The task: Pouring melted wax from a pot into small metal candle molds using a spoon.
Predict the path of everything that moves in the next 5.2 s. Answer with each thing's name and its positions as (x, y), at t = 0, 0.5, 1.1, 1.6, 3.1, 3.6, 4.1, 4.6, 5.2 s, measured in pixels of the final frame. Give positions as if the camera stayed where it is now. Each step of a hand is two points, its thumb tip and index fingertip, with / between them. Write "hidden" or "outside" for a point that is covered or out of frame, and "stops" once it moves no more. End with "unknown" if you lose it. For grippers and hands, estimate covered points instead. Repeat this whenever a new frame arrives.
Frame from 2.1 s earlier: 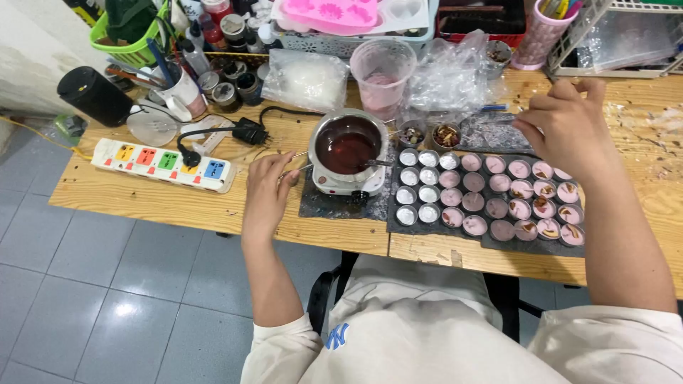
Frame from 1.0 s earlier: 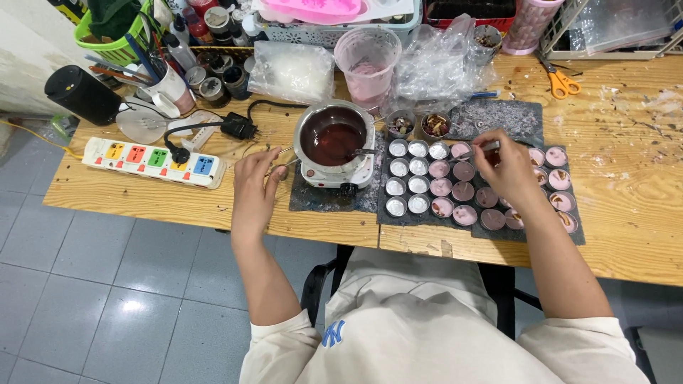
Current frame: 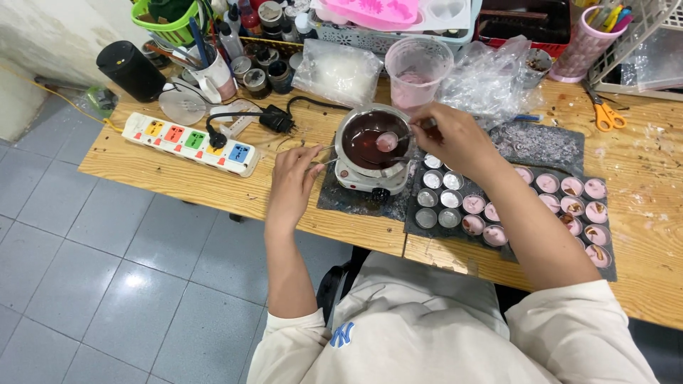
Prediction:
metal spoon: (397, 159) (397, 159) (397, 159) (395, 135) (392, 138) (396, 135) (390, 137) (392, 140) (399, 132)
metal tweezers: (418, 128) (482, 173) (445, 200) stops
small metal tealight cup: (386, 141) (386, 138) (386, 138) (362, 138) (375, 155) (363, 147) (371, 141) (368, 146) (366, 144)
right hand: (413, 132)/(415, 121) (477, 181)/(487, 182) (420, 172)/(429, 140) (435, 119)/(423, 120) (398, 146)/(396, 140) (403, 137)/(402, 132) (398, 148)/(391, 139) (400, 143)/(396, 139) (406, 137)/(405, 132)

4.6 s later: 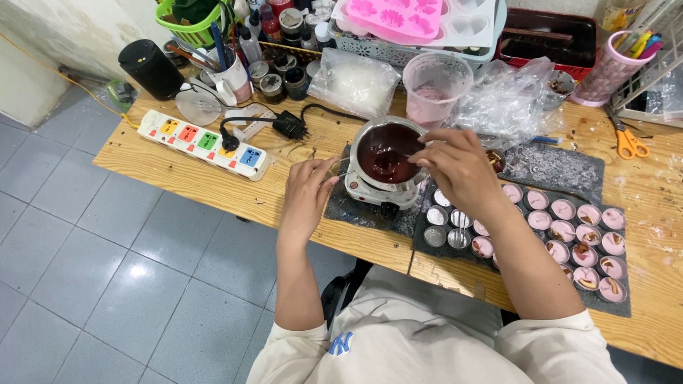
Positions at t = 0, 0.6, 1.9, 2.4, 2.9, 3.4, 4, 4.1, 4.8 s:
metal spoon: (410, 158) (417, 150) (412, 156) (412, 150) (408, 152) (413, 159) (411, 150) (406, 156) (428, 152)
right hand: (419, 164)/(415, 159) (425, 158)/(424, 153) (423, 162)/(420, 159) (421, 161)/(419, 154) (420, 161)/(414, 155) (424, 159)/(421, 156) (422, 161)/(417, 154) (417, 165)/(412, 157) (436, 142)/(434, 147)

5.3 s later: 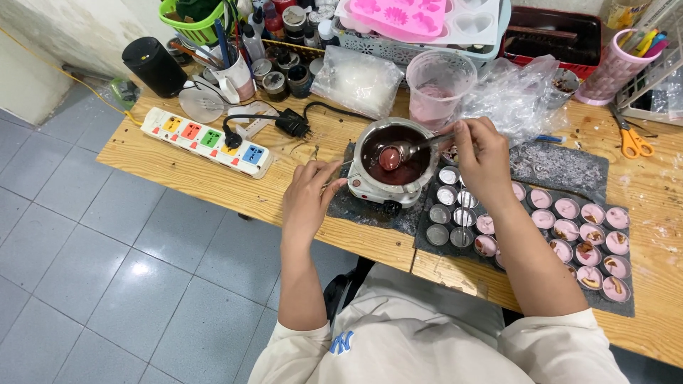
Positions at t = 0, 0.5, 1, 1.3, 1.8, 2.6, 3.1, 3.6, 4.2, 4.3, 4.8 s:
metal spoon: (420, 146) (417, 153) (432, 158) (425, 162) (429, 155) stops
metal tweezers: (464, 219) (464, 219) (464, 219) (464, 219) (466, 220) (424, 149) (394, 148) (425, 144) (420, 139) (418, 140) (420, 162)
small metal tealight cup: (390, 159) (398, 168) (392, 167) (383, 158) (387, 155) (387, 155) (387, 155) (410, 152) (401, 148) (402, 147) (398, 166)
right hand: (457, 124)/(445, 132) (428, 155)/(428, 152) (446, 138)/(442, 146) (447, 141)/(443, 145) (464, 213)/(481, 217) (454, 151)/(452, 136) (413, 146)/(404, 143) (445, 143)/(445, 136) (447, 133)/(449, 132) (444, 134)/(445, 135) (442, 170)/(438, 164)

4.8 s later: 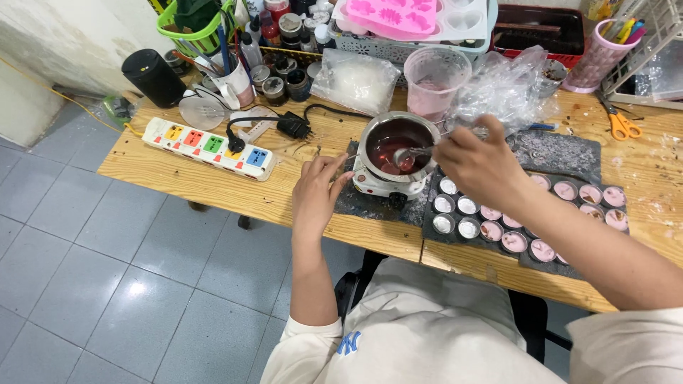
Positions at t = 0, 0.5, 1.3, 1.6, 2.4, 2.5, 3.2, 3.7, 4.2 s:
metal spoon: (420, 151) (420, 151) (420, 151) (420, 151) (420, 151) (420, 151) (420, 151) (420, 151) (433, 143)
metal tweezers: (429, 150) (457, 173) (505, 166) (536, 171) (519, 164) (517, 164) (473, 197) (477, 210) (477, 210)
small metal tealight cup: (403, 159) (421, 163) (458, 156) (505, 181) (497, 192) (497, 192) (497, 192) hidden hidden
right hand: (446, 160)/(442, 155) (471, 183)/(473, 178) (515, 176)/(520, 175) (563, 191)/(551, 184) (532, 195)/(523, 191) (537, 193)/(526, 189) (469, 210)/(474, 193) (446, 157)/(447, 129) (447, 130)/(439, 132)

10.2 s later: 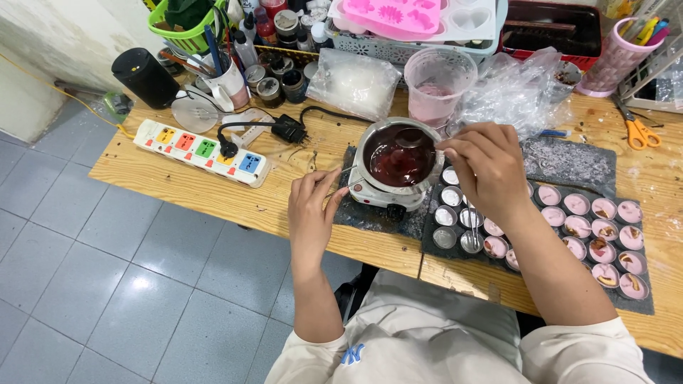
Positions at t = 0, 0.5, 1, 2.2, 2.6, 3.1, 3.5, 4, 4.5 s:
metal spoon: (426, 142) (420, 148) (406, 176) (417, 185) stops
metal tweezers: (474, 225) (474, 225) (474, 225) (454, 144) (418, 151) (432, 134) (418, 149) (418, 147) (445, 128)
right hand: (446, 149)/(442, 147) (433, 161)/(428, 153) (427, 213)/(412, 197) (475, 154)/(479, 138) (440, 152)/(437, 151) (450, 137)/(443, 130) (437, 152)/(433, 148) (440, 149)/(432, 143) (460, 130)/(464, 127)

